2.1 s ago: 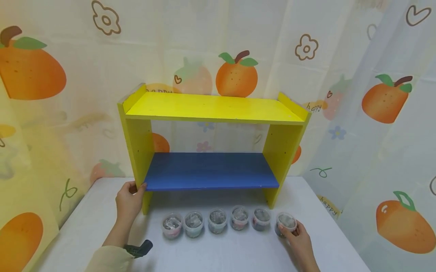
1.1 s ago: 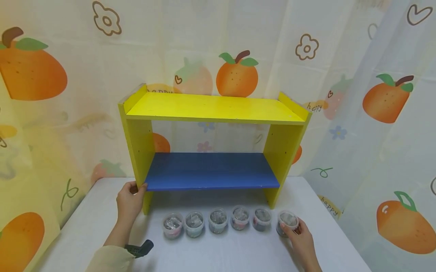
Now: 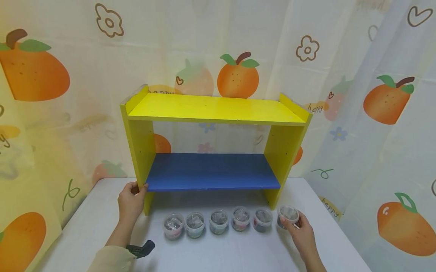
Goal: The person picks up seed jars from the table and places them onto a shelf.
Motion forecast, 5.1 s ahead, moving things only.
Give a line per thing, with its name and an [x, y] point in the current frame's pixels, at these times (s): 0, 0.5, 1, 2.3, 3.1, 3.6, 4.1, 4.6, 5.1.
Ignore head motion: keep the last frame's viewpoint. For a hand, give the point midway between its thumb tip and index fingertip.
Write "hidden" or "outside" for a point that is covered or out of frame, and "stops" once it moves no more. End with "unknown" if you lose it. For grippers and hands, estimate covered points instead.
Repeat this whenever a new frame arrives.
small clear seed jar: [287, 217] [287, 212] [287, 207] [282, 195] [275, 187] [269, 183] [267, 180] [265, 177] [263, 175]
right hand: [283, 212] [283, 206] [284, 202] [277, 191] [270, 183] [265, 179] [263, 176] [260, 174] [258, 172]

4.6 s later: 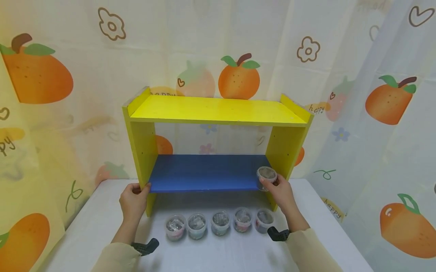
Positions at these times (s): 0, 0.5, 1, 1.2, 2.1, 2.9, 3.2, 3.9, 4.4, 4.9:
small clear seed jar: [266, 178] [264, 175] [262, 173] [261, 172] [258, 169] stops
right hand: [261, 175] [259, 173] [257, 171] [255, 170] [252, 168] [251, 168] [252, 169] [254, 169] [261, 176] [262, 183]

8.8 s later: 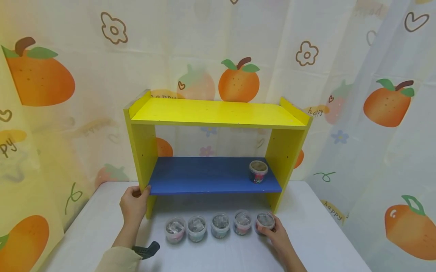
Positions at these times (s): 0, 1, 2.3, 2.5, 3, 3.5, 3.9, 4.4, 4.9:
small clear seed jar: [264, 224] [264, 223] [264, 221] [265, 220] [266, 215] [267, 210] [266, 207] [263, 204] [257, 201]
right hand: [260, 218] [260, 218] [260, 216] [260, 214] [261, 209] [262, 205] [260, 201] [257, 198] [251, 195]

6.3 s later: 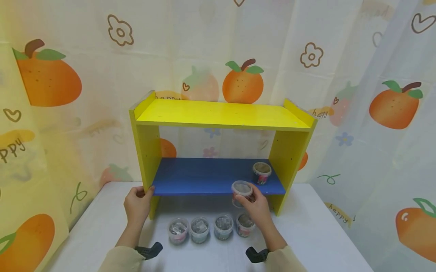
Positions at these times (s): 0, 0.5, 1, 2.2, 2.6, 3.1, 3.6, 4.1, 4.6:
small clear seed jar: [242, 193] [236, 188] [231, 185] [220, 176] [218, 173] stops
right hand: [237, 188] [230, 184] [226, 181] [215, 173] [213, 170] [212, 169] [212, 169] [212, 170] [215, 174]

